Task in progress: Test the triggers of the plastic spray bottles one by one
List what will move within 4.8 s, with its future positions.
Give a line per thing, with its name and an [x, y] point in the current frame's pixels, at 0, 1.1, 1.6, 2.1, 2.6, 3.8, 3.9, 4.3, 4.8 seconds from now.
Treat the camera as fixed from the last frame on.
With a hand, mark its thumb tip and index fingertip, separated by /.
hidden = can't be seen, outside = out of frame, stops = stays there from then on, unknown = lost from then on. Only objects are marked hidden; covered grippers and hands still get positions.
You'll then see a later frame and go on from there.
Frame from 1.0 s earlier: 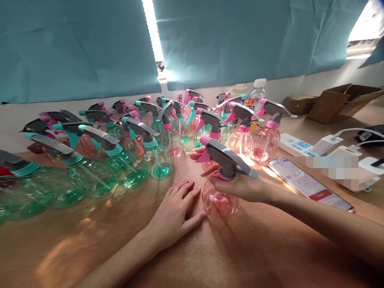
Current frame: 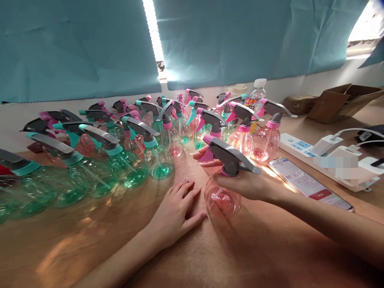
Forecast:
pink spray bottle: [226, 182] [224, 181] [224, 179] [225, 181] [226, 183] [224, 177] [224, 179] [195, 163] [186, 149]
left hand: [204, 213]/[201, 191] [206, 213]/[203, 191] [205, 212]/[203, 191] [205, 211]/[202, 192] [204, 210]/[202, 191] [200, 210]/[199, 192] [195, 213]/[196, 194] [176, 225]/[180, 205] [175, 226]/[179, 207]
right hand: [217, 175]/[190, 156] [212, 176]/[191, 150] [212, 176]/[195, 151] [216, 176]/[194, 161] [219, 177]/[204, 165] [216, 199]/[221, 169] [221, 204]/[223, 165] [189, 180]/[197, 154] [179, 160]/[185, 135]

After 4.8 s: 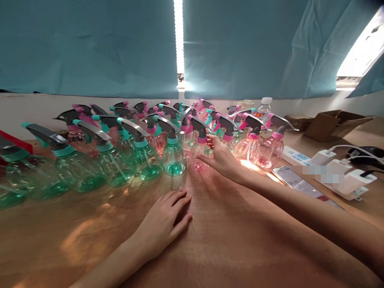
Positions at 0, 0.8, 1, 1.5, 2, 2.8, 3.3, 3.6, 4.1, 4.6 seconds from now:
pink spray bottle: [227, 143] [227, 143] [227, 143] [227, 143] [242, 166] [255, 171] [250, 167] stops
left hand: [190, 215]/[193, 199] [189, 212]/[195, 200] [190, 211]/[201, 206] [211, 197]/[214, 187] [244, 194]/[228, 166] [218, 196]/[218, 174] [211, 196]/[215, 179] [210, 195]/[215, 181] [211, 195]/[213, 183] [212, 196]/[212, 183]
right hand: [196, 156]/[202, 135] [221, 155]/[222, 149] [233, 147]/[237, 141] [219, 145]/[226, 138] [239, 161]/[241, 157] [236, 153]/[235, 151] [234, 149]/[227, 146] [237, 150]/[237, 160] [235, 154]/[229, 137] [234, 156]/[228, 136]

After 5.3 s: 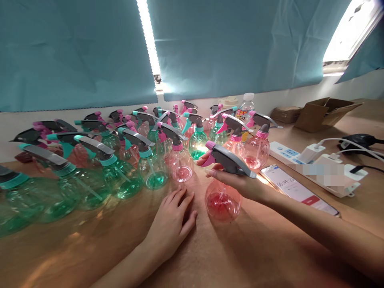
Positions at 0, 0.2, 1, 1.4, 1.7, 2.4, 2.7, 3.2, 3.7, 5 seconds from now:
right hand: [207, 174]/[200, 151] [208, 172]/[200, 152] [206, 170]/[210, 171] [207, 171]/[217, 173] [209, 171]/[203, 160] [207, 172]/[201, 150] [209, 173]/[201, 149] [207, 173]/[199, 148] [207, 172]/[199, 158] [206, 177]/[199, 157]

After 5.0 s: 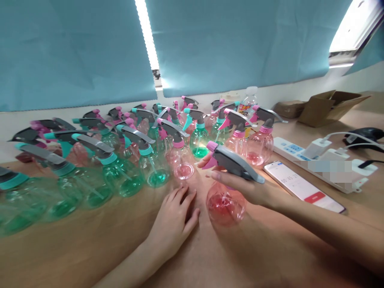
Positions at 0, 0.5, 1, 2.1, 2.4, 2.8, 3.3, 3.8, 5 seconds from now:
right hand: [209, 175]/[201, 154] [209, 172]/[200, 156] [209, 175]/[198, 154] [208, 175]/[200, 162] [207, 174]/[204, 170] [209, 172]/[219, 178] [209, 174]/[204, 167] [209, 174]/[200, 159] [209, 174]/[203, 164]

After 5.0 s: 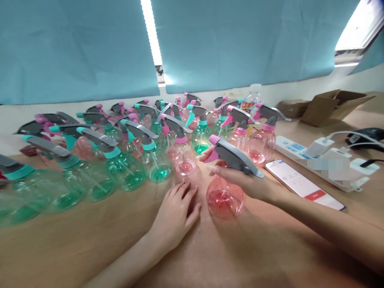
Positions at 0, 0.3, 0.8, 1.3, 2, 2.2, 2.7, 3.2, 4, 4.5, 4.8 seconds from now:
pink spray bottle: [227, 181] [228, 181] [231, 181] [233, 182] [232, 185] [232, 187] [226, 174] [212, 145] [211, 137] stops
left hand: [198, 204]/[198, 189] [198, 204]/[198, 189] [198, 204]/[198, 189] [198, 202]/[198, 189] [198, 203]/[198, 190] [198, 203]/[197, 189] [197, 203]/[197, 188] [197, 203]/[197, 188] [197, 201]/[197, 188] [216, 198]/[220, 190] [224, 197]/[226, 189]
right hand: [211, 168]/[206, 159] [211, 167]/[206, 160] [212, 163]/[211, 166] [213, 164]/[207, 159] [212, 181]/[207, 161] [223, 198]/[217, 165] [228, 186]/[228, 160] [210, 152]/[215, 140] [231, 148]/[228, 140] [234, 141]/[246, 139] [234, 143]/[246, 148]

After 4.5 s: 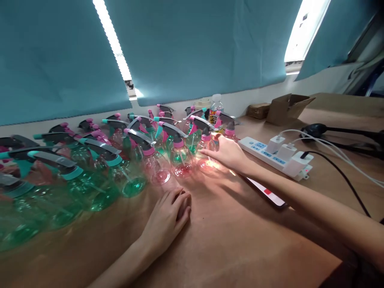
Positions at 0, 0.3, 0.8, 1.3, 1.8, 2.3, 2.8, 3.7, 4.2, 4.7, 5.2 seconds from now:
pink spray bottle: [207, 146] [208, 148] [207, 194] [199, 204] [179, 188] [180, 186] [181, 186] stops
left hand: [186, 207]/[191, 198] [193, 205]/[196, 196] [216, 222]/[199, 184] [206, 237]/[197, 193] [175, 219]/[172, 201] stops
right hand: [201, 150]/[213, 146] [200, 152]/[213, 154] [202, 206]/[203, 183] [171, 202]/[168, 185] [159, 175]/[164, 171] [159, 172]/[177, 174] [159, 177]/[166, 174] [163, 181]/[157, 164] [167, 181]/[159, 164] [177, 181]/[162, 168] [180, 183]/[176, 176]

